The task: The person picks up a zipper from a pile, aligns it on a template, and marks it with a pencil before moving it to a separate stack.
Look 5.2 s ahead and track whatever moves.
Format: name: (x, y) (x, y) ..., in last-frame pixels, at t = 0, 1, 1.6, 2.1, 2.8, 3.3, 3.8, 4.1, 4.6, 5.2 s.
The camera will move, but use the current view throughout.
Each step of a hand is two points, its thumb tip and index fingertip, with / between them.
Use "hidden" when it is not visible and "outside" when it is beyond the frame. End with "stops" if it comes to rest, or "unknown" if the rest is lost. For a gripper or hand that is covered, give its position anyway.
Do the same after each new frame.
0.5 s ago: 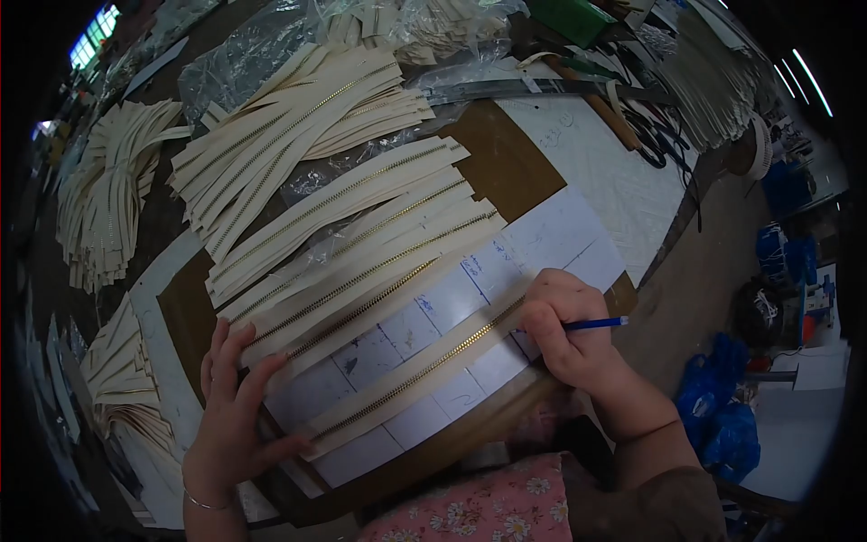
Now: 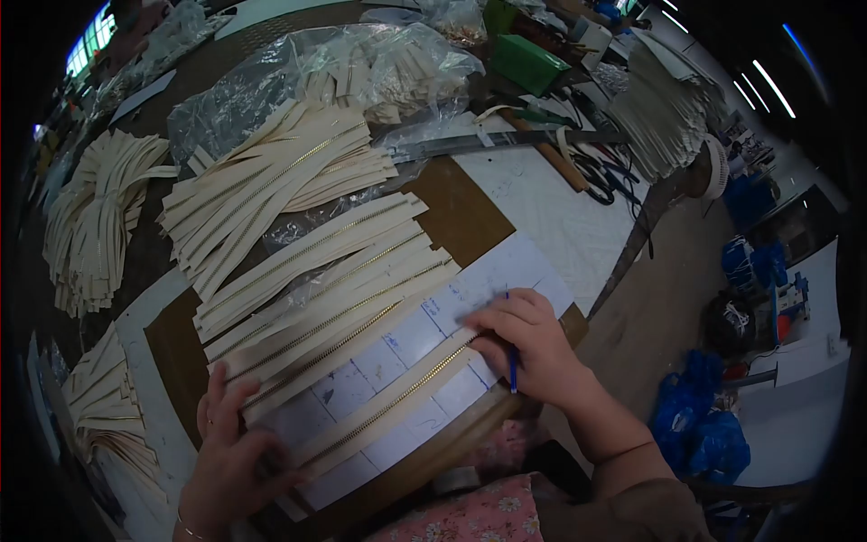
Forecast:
blue marking pen: (512, 355) (322, 338) (381, 453) (447, 379) (536, 335) (511, 318) (505, 324) (535, 347) (533, 348) (483, 302)
cream zipper with gold teeth: (400, 397) (375, 333) (375, 333) (375, 333) (375, 333) (375, 333) (375, 333) (375, 333) (375, 333) hidden
cream zipper with gold teeth: (305, 251) (272, 296) (367, 420) (375, 417) (382, 407) (384, 404) (384, 404) (389, 403) (385, 408) (323, 373)
left hand: (293, 477)/(268, 455) (206, 386)/(192, 369) (274, 454)/(264, 416) (293, 472)/(276, 408) stops
right hand: (482, 337)/(477, 324) (268, 319)/(254, 310) (348, 439)/(330, 428) (404, 354)/(399, 340) (487, 297)/(479, 308) (472, 296)/(473, 328) (470, 299)/(475, 336) (499, 316)/(501, 359) (493, 325)/(492, 357) (446, 300)/(436, 280)

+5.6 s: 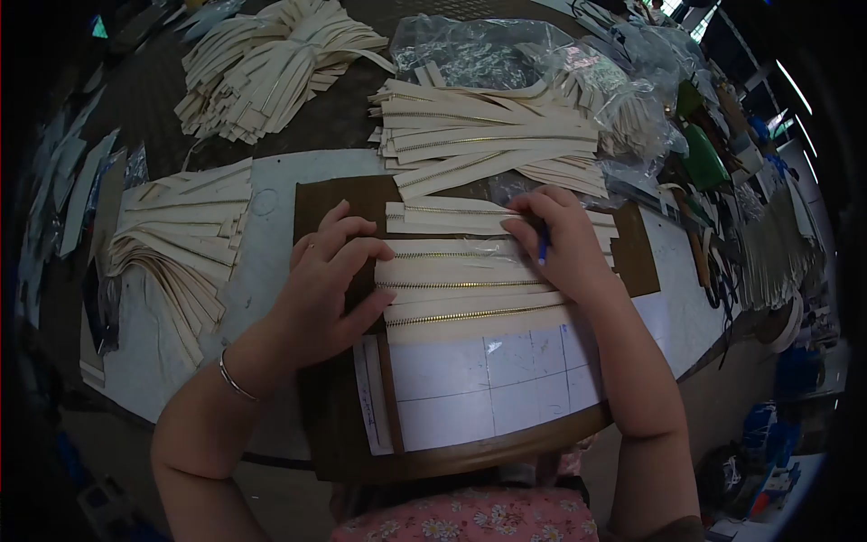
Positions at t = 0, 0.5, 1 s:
blue marking pen: (542, 241) (607, 401) (553, 412)
cream zipper with gold teeth: (501, 214) (545, 379) (514, 389)
left hand: (379, 299)/(382, 261) (388, 308)/(398, 271) (413, 388)/(437, 341)
right hand: (516, 223)/(516, 205) (554, 380)/(557, 359) (515, 406)/(514, 379)

